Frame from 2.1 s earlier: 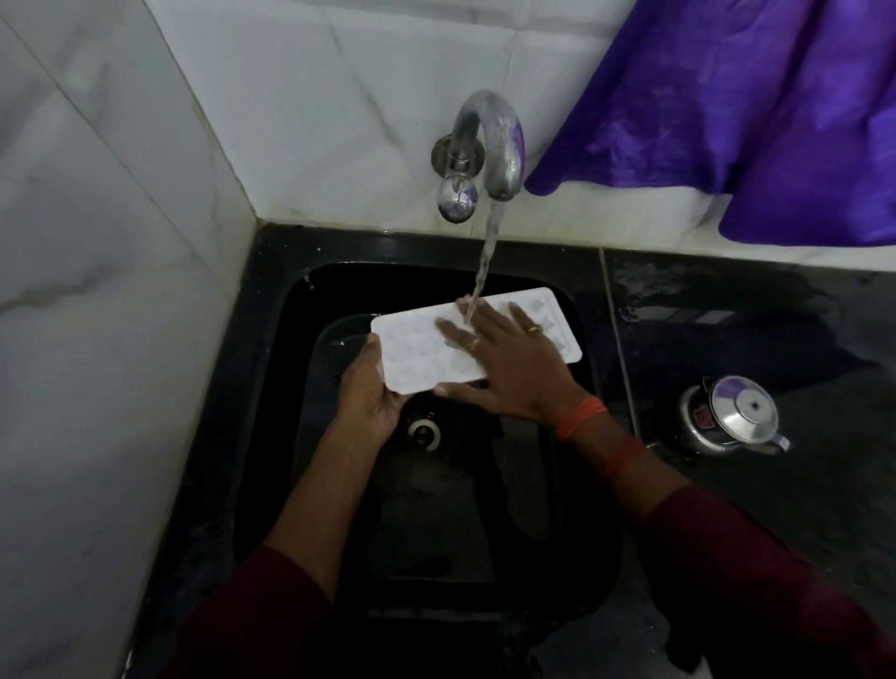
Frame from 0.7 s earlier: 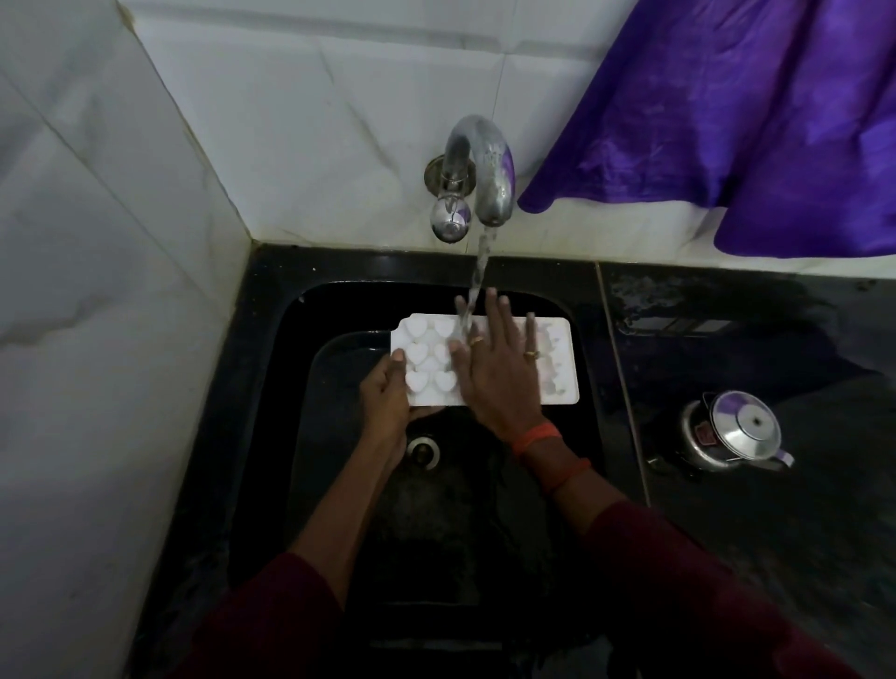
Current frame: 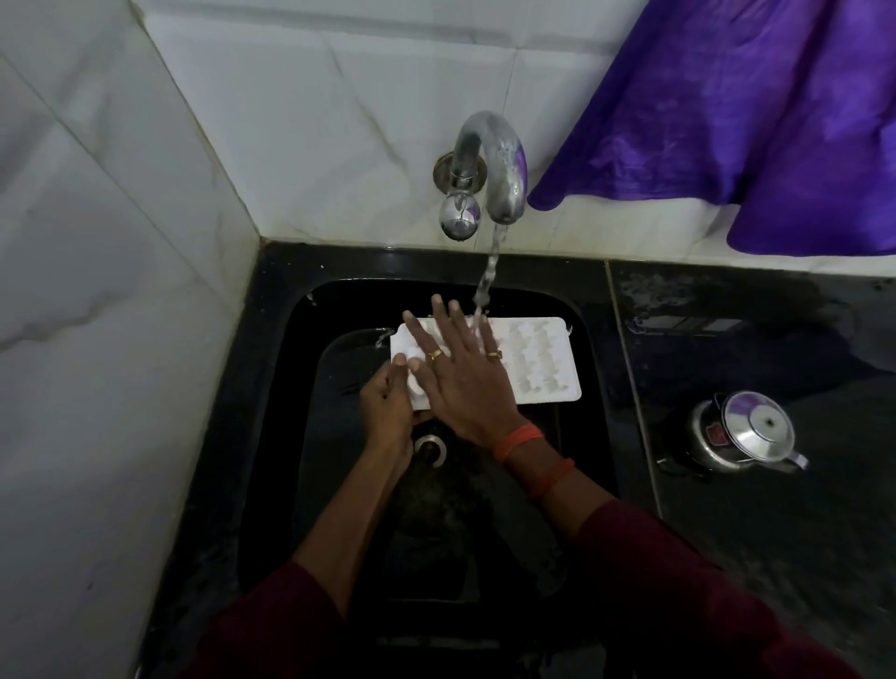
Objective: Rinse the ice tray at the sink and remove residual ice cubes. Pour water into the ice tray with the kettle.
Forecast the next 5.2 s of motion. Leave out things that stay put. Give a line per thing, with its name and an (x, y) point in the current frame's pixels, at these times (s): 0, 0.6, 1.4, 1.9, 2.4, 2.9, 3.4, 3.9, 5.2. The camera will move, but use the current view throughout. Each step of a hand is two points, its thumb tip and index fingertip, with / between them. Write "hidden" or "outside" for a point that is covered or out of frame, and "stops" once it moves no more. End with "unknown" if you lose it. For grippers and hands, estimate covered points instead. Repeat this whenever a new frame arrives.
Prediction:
white plastic ice tray: (486, 361) (389, 367) (361, 363) (368, 389) (342, 370) (352, 387) (379, 368) (392, 347) (727, 533)
left hand: (404, 356)/(425, 359) (324, 349)/(341, 375) (299, 346)/(309, 383) (301, 368)/(320, 388) (238, 354)/(272, 374) (180, 362)/(262, 354) (227, 346)/(285, 334) (214, 323)/(271, 289) (642, 515)/(643, 514)
right hand: (417, 361)/(415, 316) (507, 286)/(502, 293) (469, 210)/(454, 220) (472, 396)/(459, 409) (436, 364)/(416, 377) (474, 335)/(442, 356) (495, 362)/(503, 322) (509, 358)/(522, 319) (870, 570)/(866, 537)

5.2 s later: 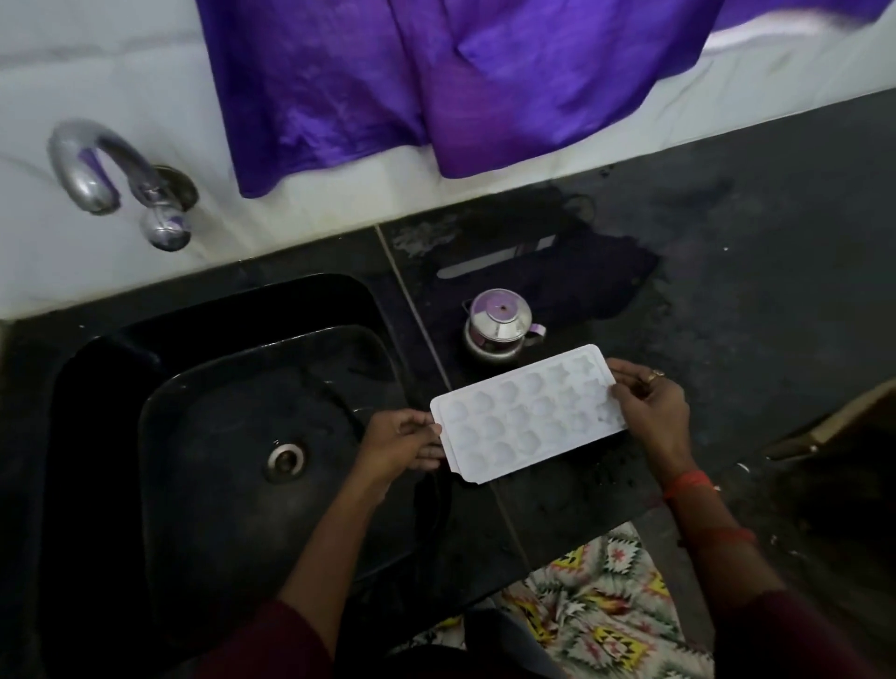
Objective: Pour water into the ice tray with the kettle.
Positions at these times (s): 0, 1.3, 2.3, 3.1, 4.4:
white plastic ice tray: (529, 413) (546, 397) (543, 381) stops
small steel kettle with lid: (498, 325) (500, 325) (596, 283) (661, 324) (655, 329)
left hand: (436, 428)/(439, 427) (464, 413)/(466, 413) (459, 404)/(459, 404) stops
right hand: (615, 392)/(606, 368) (523, 315)/(530, 343) (631, 275)/(624, 305) (698, 313)/(700, 334) (686, 314)/(690, 331)

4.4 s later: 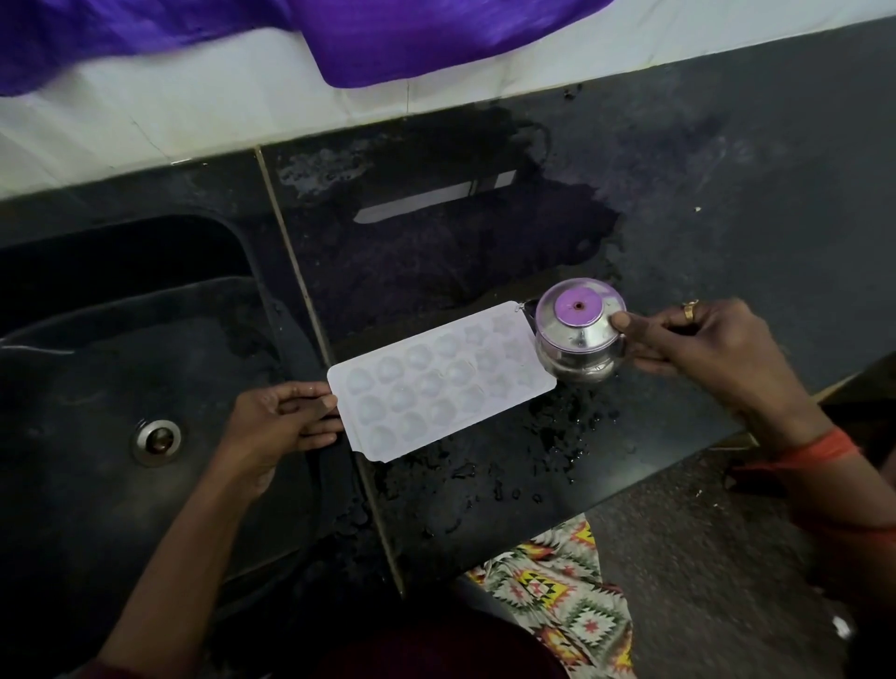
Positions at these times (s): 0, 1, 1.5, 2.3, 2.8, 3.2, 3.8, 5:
small steel kettle with lid: (580, 329) (589, 347) (592, 355) (594, 361) (599, 371) (596, 383) (599, 384) (588, 386)
right hand: (619, 315)/(623, 335) (637, 343)/(635, 363) (637, 350)/(637, 370) (641, 354)/(639, 370) (645, 370)/(645, 388) (641, 381)/(642, 402) (643, 381)/(644, 404) (634, 382)/(637, 404)

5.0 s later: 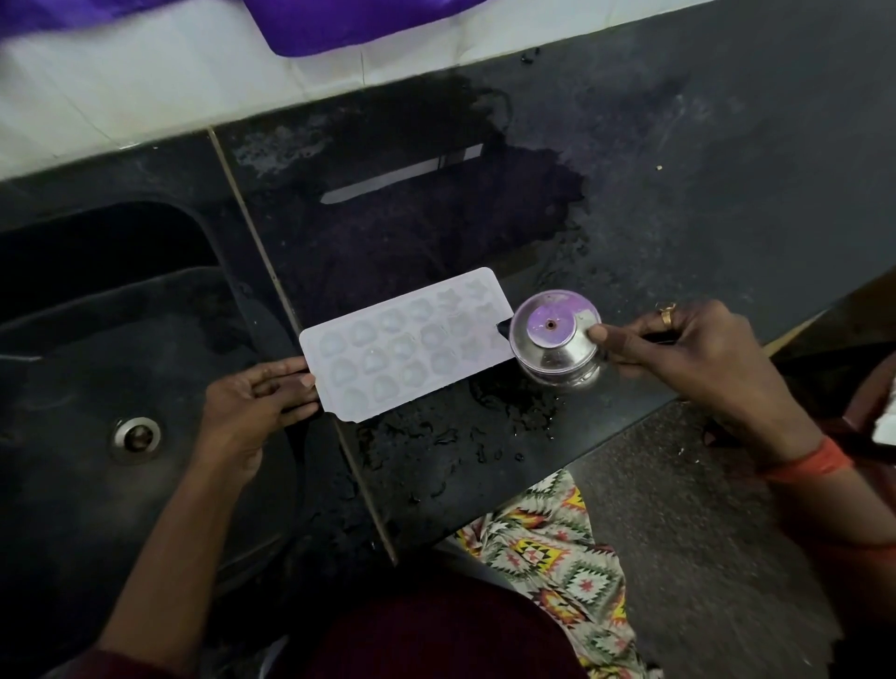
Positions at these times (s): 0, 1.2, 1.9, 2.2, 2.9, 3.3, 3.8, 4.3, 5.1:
small steel kettle with lid: (556, 337) (540, 327) (531, 319) (530, 316) (531, 312) (530, 308) (521, 289) (515, 282) (515, 278)
right hand: (598, 328)/(603, 350) (579, 318)/(584, 336) (566, 301)/(574, 322) (565, 298)/(573, 318) (564, 296)/(571, 316) (564, 293)/(571, 311) (558, 274)/(565, 290) (549, 263)/(559, 283) (544, 257)/(557, 279)

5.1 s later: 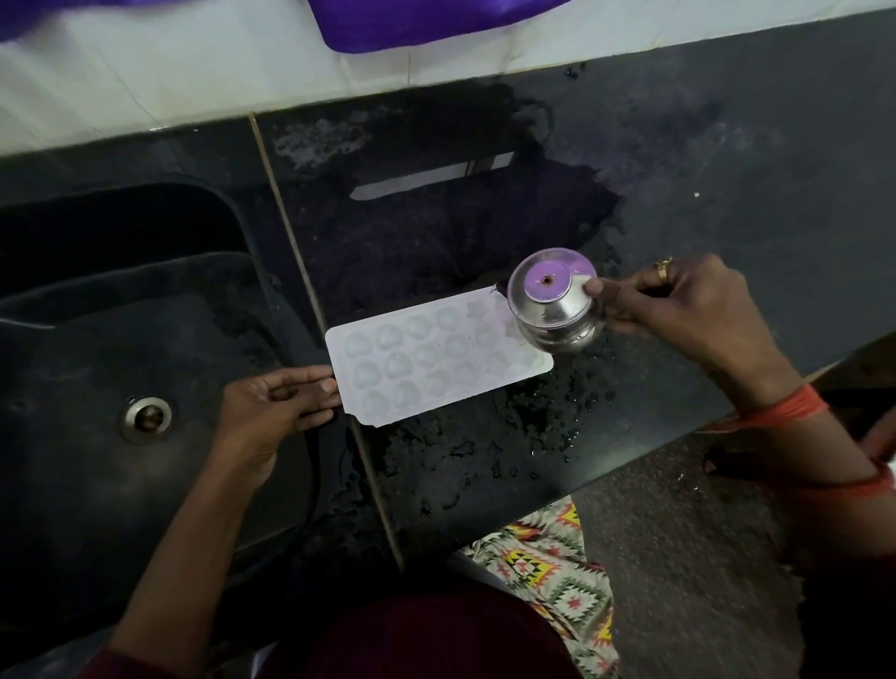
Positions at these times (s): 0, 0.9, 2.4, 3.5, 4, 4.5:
small steel kettle with lid: (554, 298) (552, 290) (528, 300) (535, 315) (539, 327) (541, 328)
right hand: (589, 281)/(597, 304) (594, 276)/(597, 291) (562, 284)/(572, 297) (576, 299)/(581, 309) (577, 314)/(583, 318) (579, 315)/(587, 321)

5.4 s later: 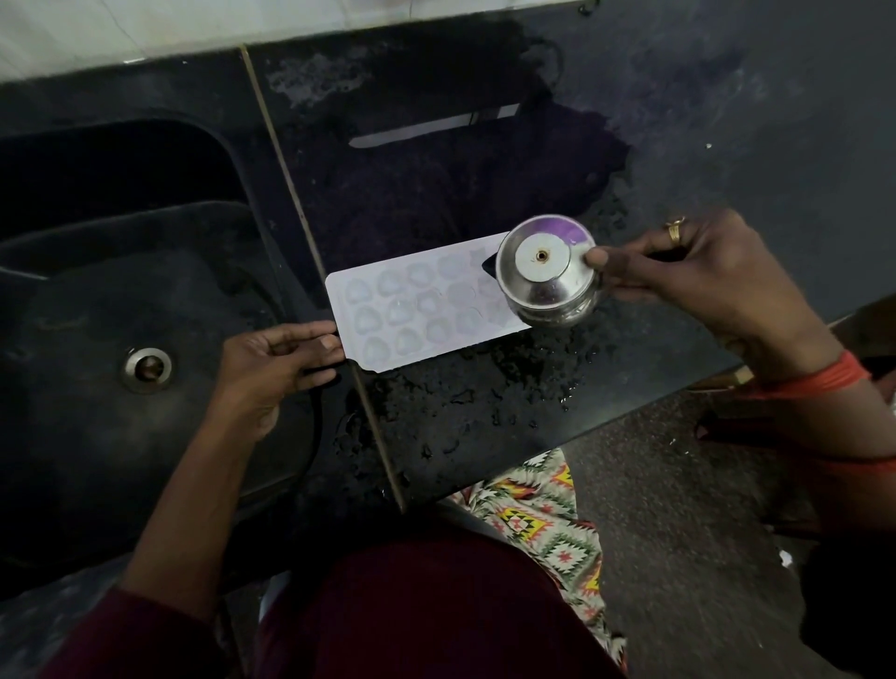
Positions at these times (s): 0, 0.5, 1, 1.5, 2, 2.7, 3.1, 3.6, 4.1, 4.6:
small steel kettle with lid: (547, 270) (554, 286) (555, 293) (554, 298) (554, 291) (541, 293) (517, 295) (514, 299) (519, 299) (523, 298)
right hand: (592, 259)/(594, 265) (599, 279)/(602, 282) (595, 286)/(602, 289) (593, 292)/(601, 294) (599, 277)/(603, 279) (586, 284)/(589, 284) (558, 290)/(566, 287) (551, 293)/(562, 288) (556, 293)/(565, 289) (559, 293)/(568, 289)

